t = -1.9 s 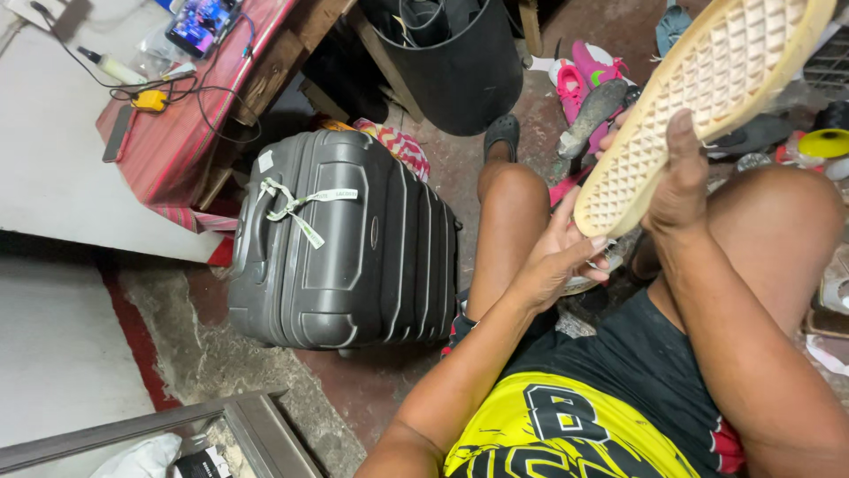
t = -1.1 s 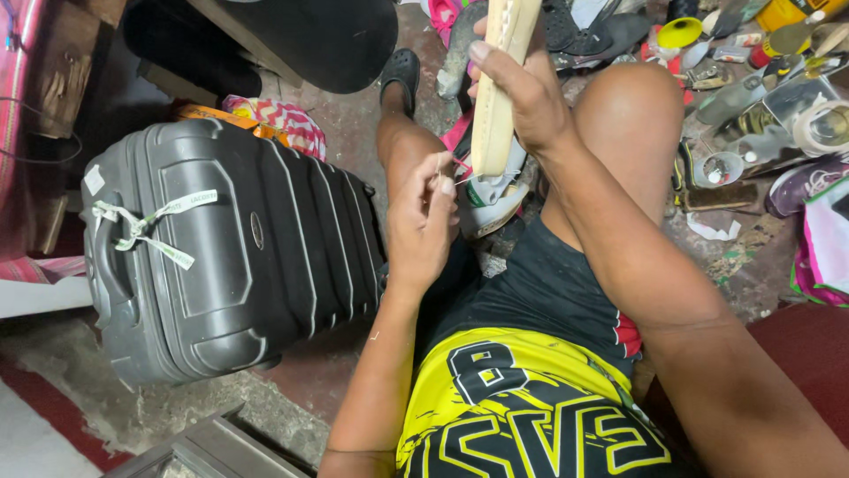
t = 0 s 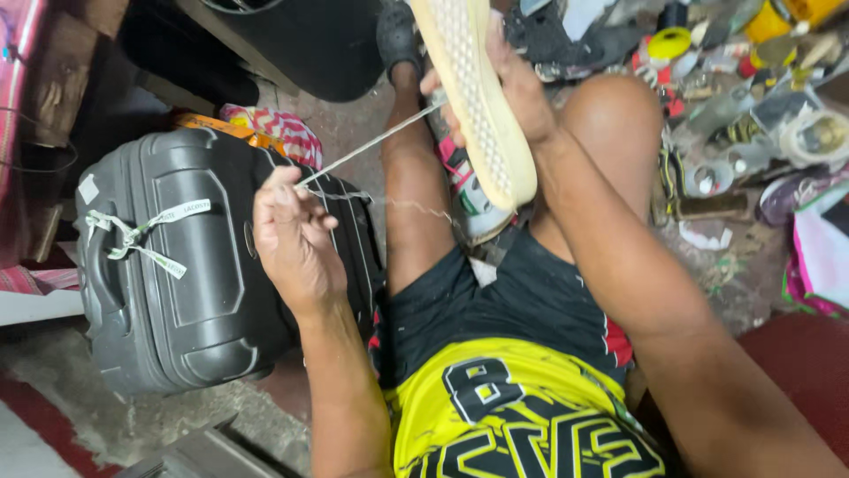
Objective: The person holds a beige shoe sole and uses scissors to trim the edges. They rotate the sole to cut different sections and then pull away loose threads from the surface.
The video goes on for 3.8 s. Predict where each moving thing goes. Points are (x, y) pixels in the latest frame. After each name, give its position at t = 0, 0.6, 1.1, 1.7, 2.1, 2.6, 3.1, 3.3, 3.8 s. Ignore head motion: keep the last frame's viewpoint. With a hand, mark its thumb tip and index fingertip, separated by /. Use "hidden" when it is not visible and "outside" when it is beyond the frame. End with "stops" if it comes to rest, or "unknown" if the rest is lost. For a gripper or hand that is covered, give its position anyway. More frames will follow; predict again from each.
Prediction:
beige shoe sole: (471, 82) (434, 96) (407, 103) (524, 56) (521, 82) (458, 100) (437, 118) (444, 123) (429, 121)
long white thread: (338, 179) (435, 153) (407, 147) (349, 197) (359, 174) hidden hidden hidden hidden
left hand: (282, 192)/(292, 184) (441, 163)/(431, 138) (380, 130)/(391, 126) (304, 171)/(316, 174) (295, 150)/(296, 174) (386, 102)/(377, 75) (413, 106)/(413, 96) (422, 114)/(413, 93) (384, 106)/(381, 104)
right hand: (504, 23)/(430, 38) (435, 84)/(425, 35) (423, 175)/(422, 51) (490, 88)/(523, 1) (567, 25)/(487, 54) (502, 55)/(442, 99) (471, 79)/(430, 133) (477, 89)/(436, 124) (448, 89)/(420, 122)

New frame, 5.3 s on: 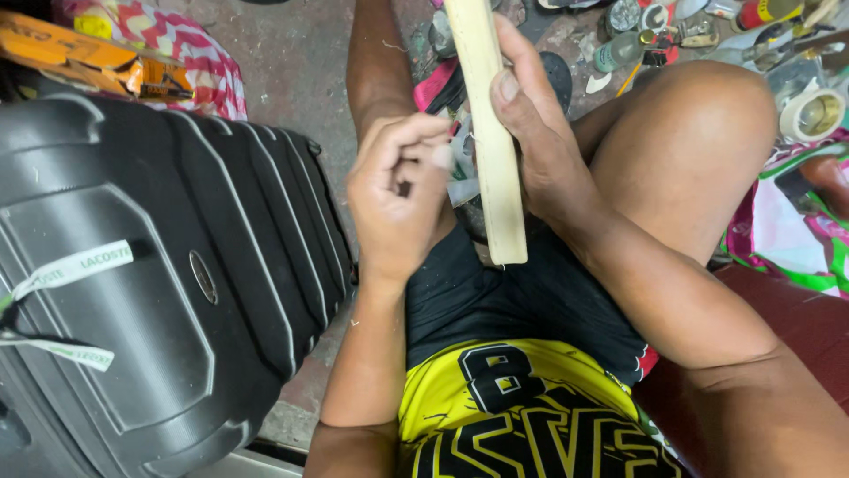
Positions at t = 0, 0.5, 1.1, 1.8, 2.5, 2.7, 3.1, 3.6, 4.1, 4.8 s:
beige shoe sole: (488, 113) (485, 106) (509, 99) (544, 98) (554, 95) (547, 73) (483, 69) (489, 66) stops
left hand: (448, 146)/(442, 130) (465, 149)/(455, 150) (491, 178)/(478, 160) (475, 201)/(467, 177) (485, 229)/(485, 229) (434, 155)/(427, 129) (453, 35)/outside (405, 84)/(419, 86) (455, 66)/(452, 27) (442, 76)/(435, 80)
right hand: (502, 84)/(488, 17) (488, 96)/(508, 13) (507, 69)/(522, 2) (589, 25)/(558, 19) (607, 21)/(547, 39) (598, 37)/(531, 49) (480, 122)/(492, 4) (477, 114)/outside (486, 108)/outside (475, 120)/outside

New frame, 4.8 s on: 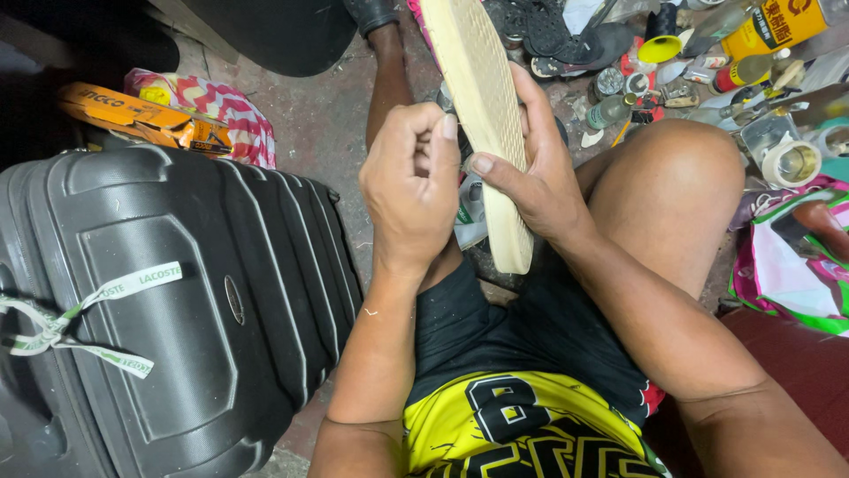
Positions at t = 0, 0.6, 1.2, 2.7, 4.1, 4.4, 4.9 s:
beige shoe sole: (488, 117) (490, 116) (489, 120) (508, 139) (530, 252) (540, 279) (534, 274)
left hand: (446, 128)/(441, 131) (453, 126)/(442, 110) (455, 160)/(452, 156) (439, 157)/(420, 136) (489, 223)/(495, 215) (506, 246)/(508, 238) (502, 233)/(505, 235)
right hand: (475, 163)/(504, 63) (464, 164)/(533, 61) (467, 170)/(533, 66) (557, 108)/(465, 130) (585, 236)/(595, 233) (605, 249)/(613, 251) (627, 247)/(626, 213)

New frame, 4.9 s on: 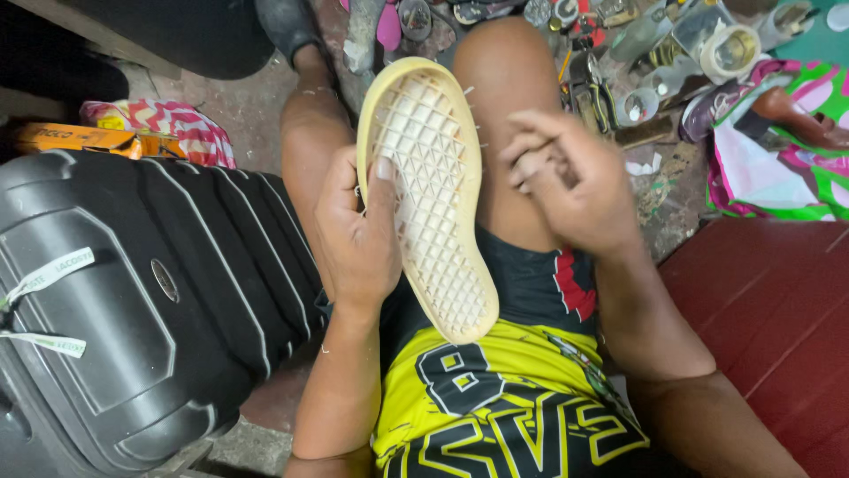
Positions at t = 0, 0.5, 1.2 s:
beige shoe sole: (428, 199) (426, 155) (469, 106)
left hand: (383, 163)/(394, 168) (387, 116)/(399, 116) (470, 107)/(448, 84)
right hand: (530, 159)/(520, 125) (489, 149)/(491, 140) (504, 124)/(517, 122)

